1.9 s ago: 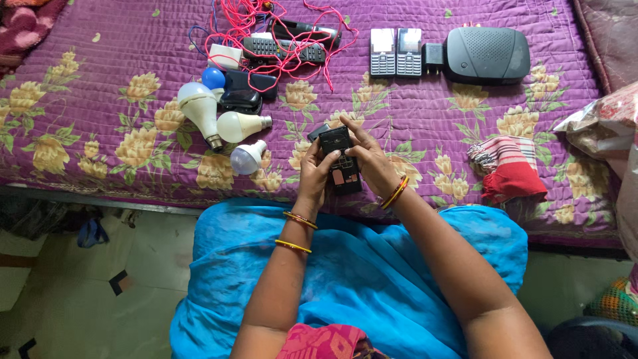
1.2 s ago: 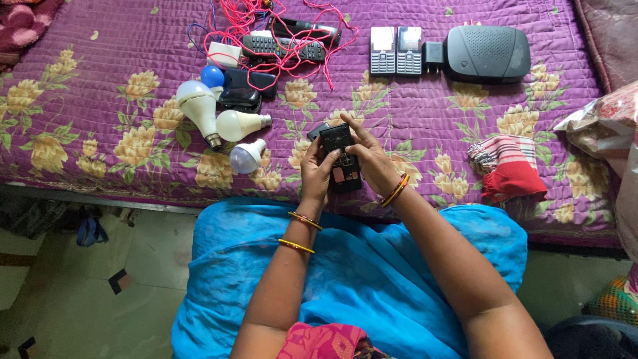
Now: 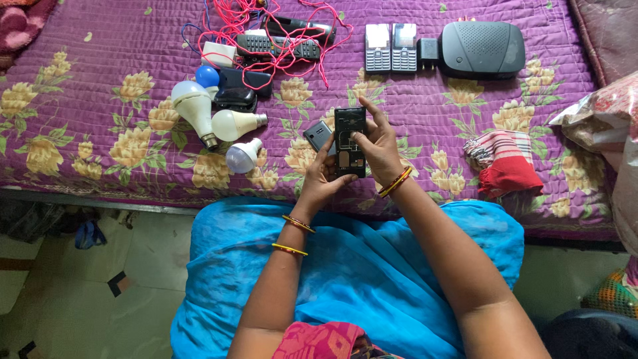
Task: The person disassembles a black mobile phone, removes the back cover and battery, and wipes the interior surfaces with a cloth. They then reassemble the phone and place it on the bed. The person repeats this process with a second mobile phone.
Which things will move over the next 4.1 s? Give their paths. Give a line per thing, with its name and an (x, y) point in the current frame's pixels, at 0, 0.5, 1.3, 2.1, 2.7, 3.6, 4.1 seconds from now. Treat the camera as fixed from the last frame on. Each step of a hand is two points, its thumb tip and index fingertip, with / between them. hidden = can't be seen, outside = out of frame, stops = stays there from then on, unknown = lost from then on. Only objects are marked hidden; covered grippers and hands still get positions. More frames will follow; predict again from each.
right hand: (351, 135)/(360, 96) (346, 139)/(358, 98) (350, 141)/(350, 131) (348, 142)/(343, 135) (347, 157)/(336, 138) (355, 152)/(339, 135) (358, 152)/(338, 129)

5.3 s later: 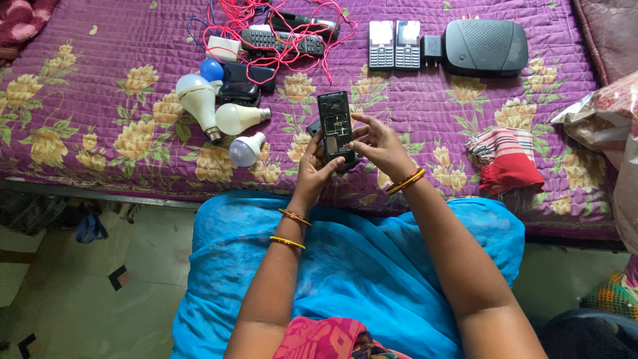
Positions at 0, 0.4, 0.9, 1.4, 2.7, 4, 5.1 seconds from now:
black mobile phone body: (337, 128) (339, 129) (336, 133) (334, 137) (351, 127) (322, 140) (298, 168)
left hand: (343, 160)/(326, 127) (344, 162)/(328, 127) (332, 148)/(330, 137) (320, 144)/(327, 142) (330, 153)/(330, 135) (314, 153)/(314, 136) (310, 157)/(303, 140)
right hand: (351, 145)/(350, 115) (351, 144)/(351, 119) (348, 145)/(349, 127) (349, 140)/(346, 132) (357, 139)/(361, 125) (364, 118)/(359, 115) (346, 151)/(338, 144)

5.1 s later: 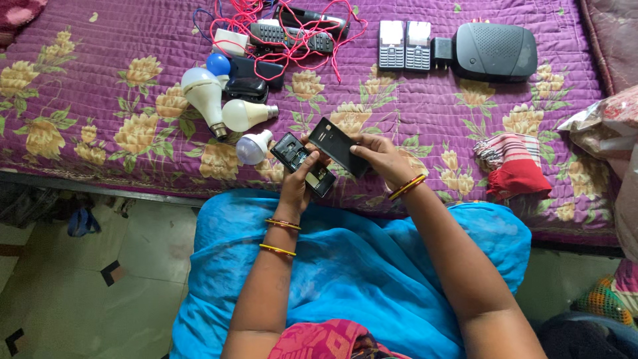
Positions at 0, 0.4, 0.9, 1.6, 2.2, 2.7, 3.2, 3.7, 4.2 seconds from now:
dark grey phone back cover: (340, 147) (332, 157) (326, 159) (326, 162) (319, 154) (320, 155) (325, 159) (321, 157) (326, 161)
left hand: (316, 154)/(309, 137) (319, 166)/(318, 153) (314, 166)/(315, 153) (312, 165)/(314, 152) (305, 161)/(306, 147) (305, 161)/(307, 147) (309, 164)/(308, 152) (309, 165)/(309, 152) (320, 171)/(318, 154)
right hand: (352, 149)/(344, 142) (344, 157)/(334, 152) (325, 178)/(313, 154) (327, 172)/(319, 144) (339, 167)/(324, 150) (358, 162)/(346, 155) (353, 172)/(350, 168) (337, 180)/(320, 164) (331, 177)/(320, 148)

